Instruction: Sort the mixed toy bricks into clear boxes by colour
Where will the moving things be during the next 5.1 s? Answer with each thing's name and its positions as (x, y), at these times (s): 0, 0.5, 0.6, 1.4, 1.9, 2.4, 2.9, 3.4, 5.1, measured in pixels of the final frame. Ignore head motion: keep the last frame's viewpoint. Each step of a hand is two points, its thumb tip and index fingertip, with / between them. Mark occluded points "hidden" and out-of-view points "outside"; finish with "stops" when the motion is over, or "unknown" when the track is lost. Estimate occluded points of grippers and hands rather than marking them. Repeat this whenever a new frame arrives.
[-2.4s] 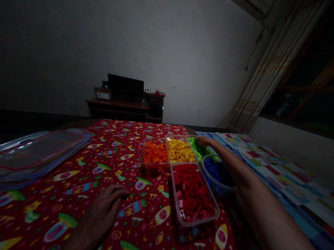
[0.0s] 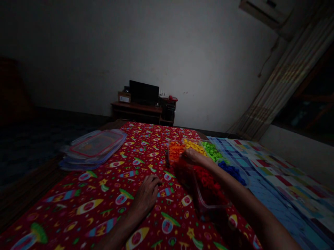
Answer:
clear box of orange bricks: (176, 155) (176, 155) (176, 155) (176, 156) (177, 154) (169, 153) stops
small clear rectangular lid: hidden hidden hidden hidden hidden hidden hidden (90, 143) (168, 147)
left hand: (156, 185)/(162, 186) (156, 185)/(162, 186) (156, 185)/(162, 186) (156, 186)/(162, 186) (156, 186)/(162, 186) (156, 186)/(163, 185) (110, 153)/(108, 150) (94, 154)/(101, 153) unknown
right hand: (182, 155)/(186, 161) (173, 145)/(174, 149) (172, 145)/(173, 149) (180, 148)/(175, 150) (180, 163)/(179, 162) (170, 157)/(168, 158) (169, 159)/(167, 161) (172, 160)/(171, 162) (180, 152)/(180, 153)

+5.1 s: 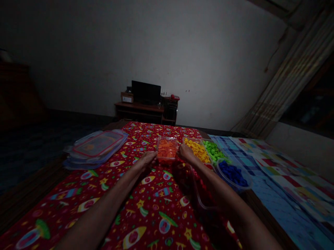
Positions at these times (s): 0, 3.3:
clear box of orange bricks: (168, 152) (159, 150)
small clear rectangular lid: (168, 147) (159, 145)

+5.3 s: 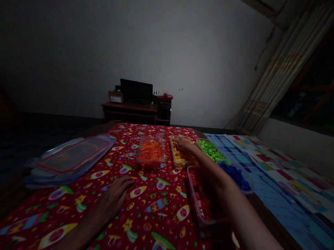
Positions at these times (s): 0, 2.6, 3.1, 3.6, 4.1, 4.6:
pink-rimmed rectangular clip lid: (74, 155) hidden (133, 126) (206, 174) (212, 196) (209, 195)
right hand: (174, 145)/(171, 142) (181, 161)/(177, 159) (186, 155)/(178, 151) (221, 162)/(211, 161) unknown

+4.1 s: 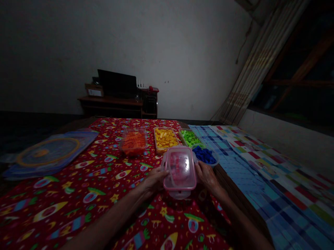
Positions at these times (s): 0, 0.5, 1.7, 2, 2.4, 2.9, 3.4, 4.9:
pink-rimmed rectangular clip lid: (180, 168) (178, 169) (176, 176) (178, 178) (178, 177) (177, 179) stops
round yellow-rimmed lid: (50, 152) (50, 152) (50, 152) (50, 152) (50, 152) (50, 152) (50, 152) (136, 128)
left hand: (172, 172)/(173, 171) (170, 170)/(170, 171) (165, 177)/(164, 178) (167, 180)/(165, 180) (169, 180)/(164, 178) (167, 180)/(164, 177) (97, 155)/(94, 145) (112, 138)/(110, 130)

